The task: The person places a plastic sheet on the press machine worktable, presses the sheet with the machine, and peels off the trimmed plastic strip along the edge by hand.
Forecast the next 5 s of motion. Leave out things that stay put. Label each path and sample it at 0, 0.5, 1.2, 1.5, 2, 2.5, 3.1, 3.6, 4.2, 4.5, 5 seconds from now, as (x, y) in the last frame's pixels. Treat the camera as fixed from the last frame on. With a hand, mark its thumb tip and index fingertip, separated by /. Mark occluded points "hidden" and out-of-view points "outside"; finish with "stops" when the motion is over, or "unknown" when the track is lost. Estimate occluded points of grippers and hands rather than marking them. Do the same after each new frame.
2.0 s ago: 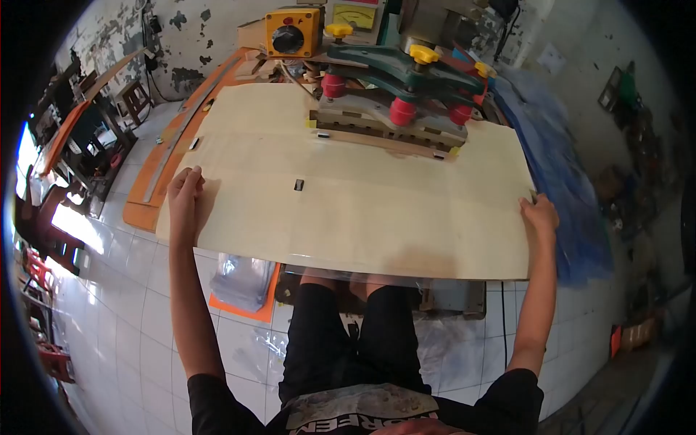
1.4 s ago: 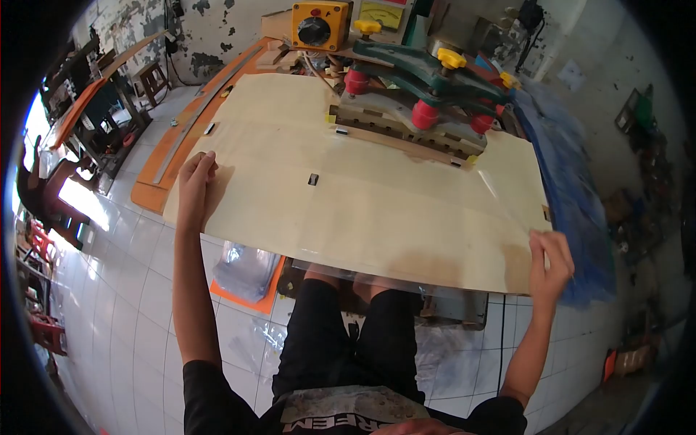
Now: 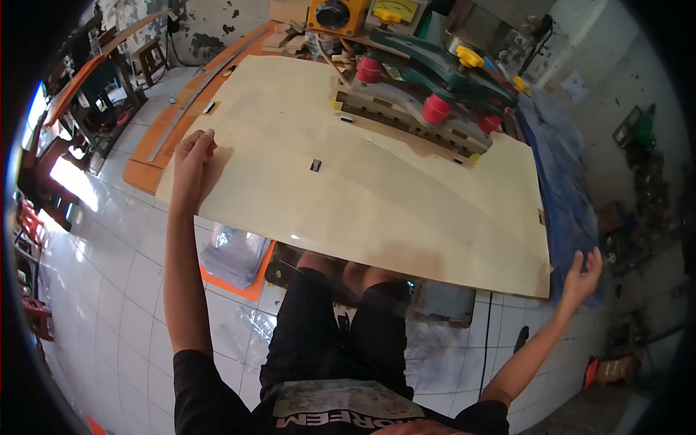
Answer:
large clear plastic sheet: (357, 212) (354, 215) (355, 225) (379, 226) (472, 249) (521, 271) (527, 254) (516, 264) (505, 262) (494, 257) (478, 273)
left hand: (211, 131)/(210, 152) (212, 131)/(211, 152) (222, 136)/(220, 156) (246, 142)/(238, 153) (397, 164)/(417, 125) (450, 174)/(442, 165) (428, 81)/(399, 89) (367, 78)/(341, 88) (357, 88)/(341, 99) (366, 100)/(348, 111) (438, 223)/(415, 216)
right hand: (582, 252)/(594, 247) (489, 234)/(498, 210) (485, 230)/(488, 217) (503, 216)/(504, 216) (589, 250)/(589, 251) (627, 275)/(627, 273) (623, 254)/(615, 253) (618, 254)/(603, 259) (611, 253)/(600, 252) (598, 255)/(593, 248) (605, 255)/(598, 261)

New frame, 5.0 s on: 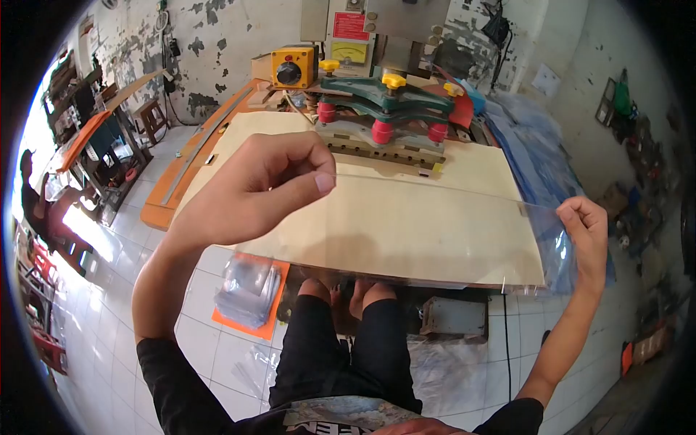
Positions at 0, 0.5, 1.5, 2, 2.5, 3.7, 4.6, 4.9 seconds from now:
large clear plastic sheet: (402, 237) (390, 245) (373, 234) (379, 230) (387, 257) (370, 262) (365, 219) (361, 225)
left hand: (327, 186)/(319, 189) (327, 199)/(326, 203) (304, 166)/(294, 175) (305, 164)/(299, 171) (311, 214)/(312, 209) (254, 223)/(255, 220) (204, 112)/(201, 113) (256, 152)/(255, 158)
right hand: (562, 207)/(560, 218) (567, 212)/(566, 227) (554, 216)/(557, 232) (518, 205)/(521, 215) (463, 245)/(469, 237) (504, 245)/(504, 242) (559, 183)/(557, 191) (490, 196)/(485, 199)

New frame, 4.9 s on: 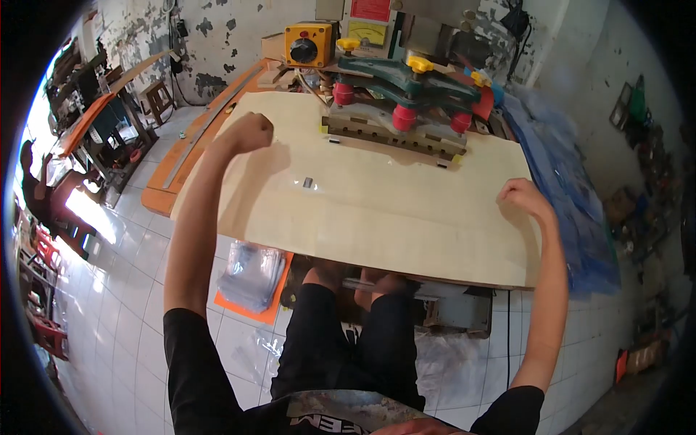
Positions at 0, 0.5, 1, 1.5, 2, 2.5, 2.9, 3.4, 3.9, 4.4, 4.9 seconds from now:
large clear plastic sheet: (375, 217) (376, 207) (360, 201) (356, 204) (344, 207) (340, 204) (339, 205) (344, 206) (368, 213) (372, 210) (373, 210)
left hand: (265, 136)/(264, 142) (278, 138)/(274, 139) (276, 133)/(274, 132) (303, 134)/(296, 123) (302, 137)/(292, 121) (297, 137)/(286, 121) (309, 139)/(298, 122) (308, 140)/(299, 123) unknown
right hand: (509, 195)/(504, 197) (507, 186)/(500, 182) (524, 187)/(523, 176) (380, 185)/(371, 166) unknown

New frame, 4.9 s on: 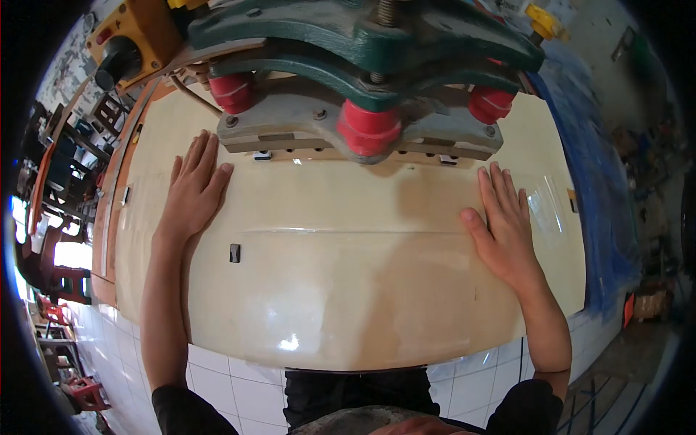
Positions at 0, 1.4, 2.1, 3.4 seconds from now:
large clear plastic sheet: (348, 248) (308, 252) (332, 239) (359, 241)

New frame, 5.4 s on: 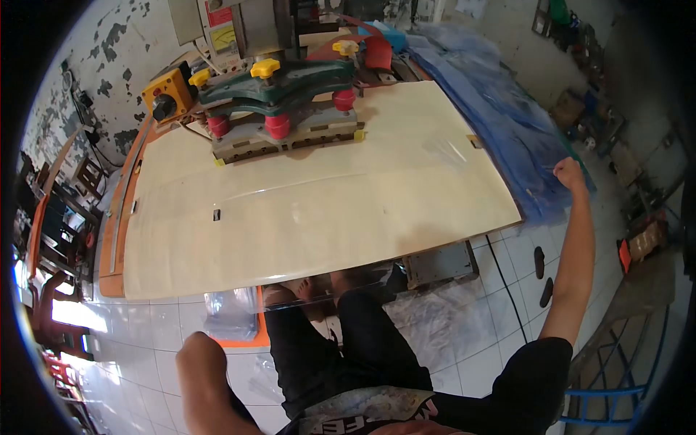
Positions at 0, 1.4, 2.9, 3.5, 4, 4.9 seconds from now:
smaller clear plastic sheet: (533, 163) (545, 151) (342, 302) (291, 261) (284, 256) (289, 239)
left hand: outside (311, 317)/(321, 319) (276, 327)/(283, 314) (234, 315)/(226, 301) (225, 307)/(220, 298) (215, 201)/(216, 181)
right hand: (556, 168)/(557, 171) (580, 129)/(582, 129) (428, 290)/(439, 269) (393, 277)/(400, 252) (385, 271)/(391, 254) (380, 271)/(385, 253)

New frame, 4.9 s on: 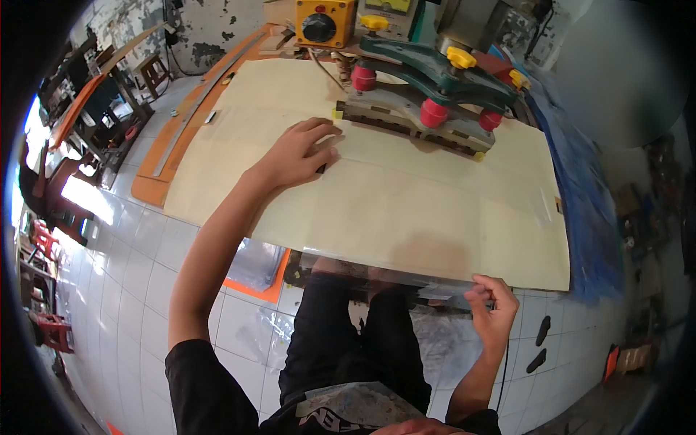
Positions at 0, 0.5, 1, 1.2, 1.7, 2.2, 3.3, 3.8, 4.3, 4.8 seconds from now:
smaller clear plastic sheet: (400, 228) (393, 227) (379, 225) (384, 222) (387, 218) (385, 214) (385, 214) (386, 214) (392, 221) (404, 216)
right hand: (466, 291)/(477, 277) (464, 290)/(476, 277) (433, 293)/(443, 272) (409, 289)/(409, 266) (403, 285)/(397, 263) (416, 272)/(408, 258) (414, 272)/(406, 260) (409, 274)/(403, 261) (444, 297)/(451, 256) (452, 294)/(455, 260)

